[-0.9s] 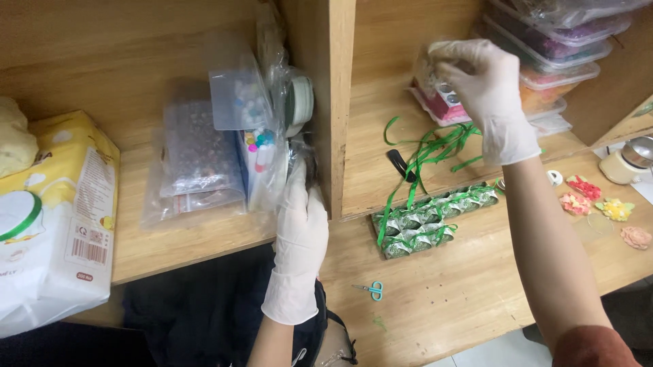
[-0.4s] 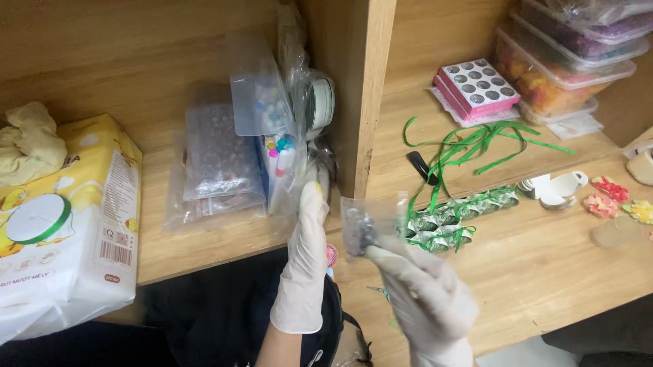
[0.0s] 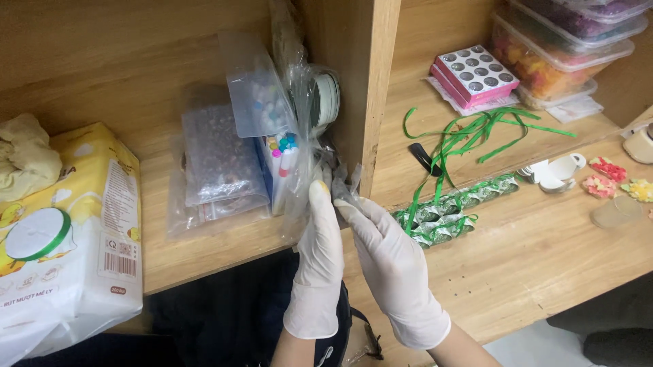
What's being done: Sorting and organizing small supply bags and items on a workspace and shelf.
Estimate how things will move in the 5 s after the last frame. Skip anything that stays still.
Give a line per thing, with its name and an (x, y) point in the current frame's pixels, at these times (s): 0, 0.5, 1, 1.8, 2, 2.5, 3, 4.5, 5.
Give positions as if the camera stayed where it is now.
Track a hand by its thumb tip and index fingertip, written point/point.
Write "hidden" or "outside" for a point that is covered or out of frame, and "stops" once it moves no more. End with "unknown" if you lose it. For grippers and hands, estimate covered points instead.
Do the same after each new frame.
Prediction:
small clear bag of dark metal pieces: (344, 187) (332, 189) (329, 165) hidden hidden hidden hidden hidden hidden
black hair clip: (423, 159) (423, 159) (423, 159) (423, 159) (419, 152) (397, 125) (447, 70) (367, 300) (355, 296)
loose green ribbon strands: (464, 135) (464, 135) (464, 135) (464, 135) (464, 135) (446, 151) (465, 134) stops
left hand: (316, 188)/(329, 167) (306, 191)/(332, 177) (347, 215)/(326, 182) (360, 222)/(329, 191) (370, 256)/(344, 213) (376, 268)/(352, 229) (372, 278)/(373, 252) (363, 299)/(367, 293) (351, 297)/(356, 290)
right hand: (355, 232)/(342, 205) (330, 225)/(335, 216) (338, 215)/(330, 197) (431, 164)/(435, 143) (416, 155)/(432, 135) (405, 123)/(399, 116) (476, 57)/(475, 67) (360, 160)/(362, 150) (359, 148)/(361, 130)

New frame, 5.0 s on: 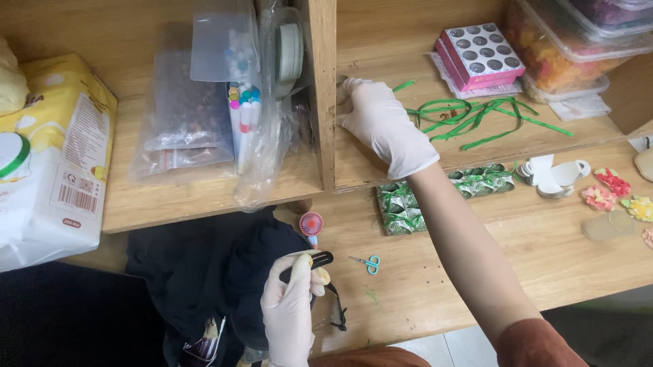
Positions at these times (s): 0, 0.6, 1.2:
left hand: (305, 263)/(312, 257) (250, 242)/(254, 226) (297, 196)/(277, 168)
right hand: (342, 119)/(346, 100) (339, 187)/(348, 176) (305, 203)/(301, 171)

